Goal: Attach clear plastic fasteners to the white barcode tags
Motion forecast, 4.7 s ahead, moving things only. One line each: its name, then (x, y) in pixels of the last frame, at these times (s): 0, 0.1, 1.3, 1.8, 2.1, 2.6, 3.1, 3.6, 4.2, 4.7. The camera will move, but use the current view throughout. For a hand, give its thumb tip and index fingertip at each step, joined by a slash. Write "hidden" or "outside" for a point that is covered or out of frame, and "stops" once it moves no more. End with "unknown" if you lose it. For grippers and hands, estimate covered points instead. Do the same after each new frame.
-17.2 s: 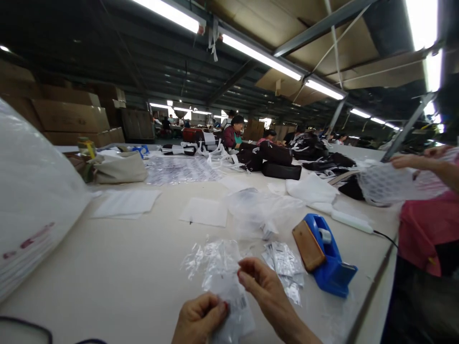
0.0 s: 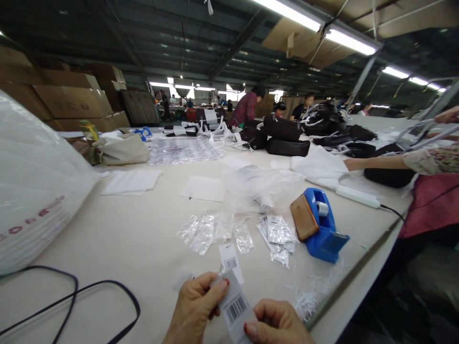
white barcode tag: (235, 308) (236, 307) (237, 314) (236, 314) (234, 310) (241, 319) (239, 319) (239, 317) (243, 324) (247, 329)
clear plastic loop fastener: hidden hidden hidden hidden hidden (228, 282) (230, 284) (231, 280) (233, 286) (234, 290)
left hand: (230, 279)/(228, 298) (230, 278)/(227, 298) (229, 286)/(229, 305) (229, 284)/(229, 304) (225, 280)/(226, 298) (236, 295)/(234, 315) (237, 298)/(234, 316) (239, 282)/(235, 295) (241, 295)/(235, 297) (245, 304)/(237, 305)

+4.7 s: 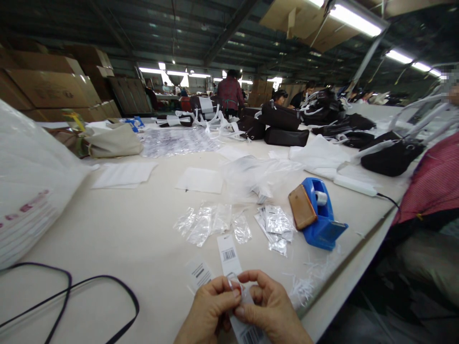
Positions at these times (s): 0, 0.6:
right hand: (234, 311)/(239, 284) (236, 302)/(238, 283)

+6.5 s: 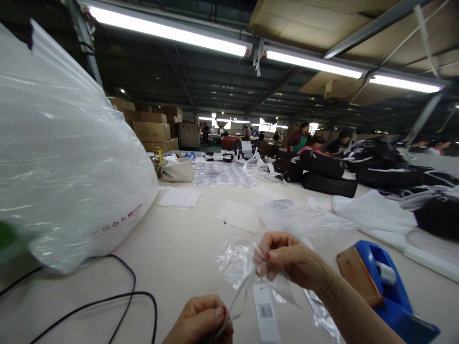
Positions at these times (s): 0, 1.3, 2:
small clear plastic bag with printed label: (276, 272) (299, 247) (294, 234)
white barcode tag: (223, 328) (242, 283) (244, 294)
clear plastic loop fastener: (242, 293) (266, 271) (266, 263)
left hand: (228, 305)/(226, 328) (250, 274)/(241, 269) (235, 270)/(241, 261)
right hand: (269, 257)/(264, 257) (301, 243)/(296, 243) (304, 231)/(297, 230)

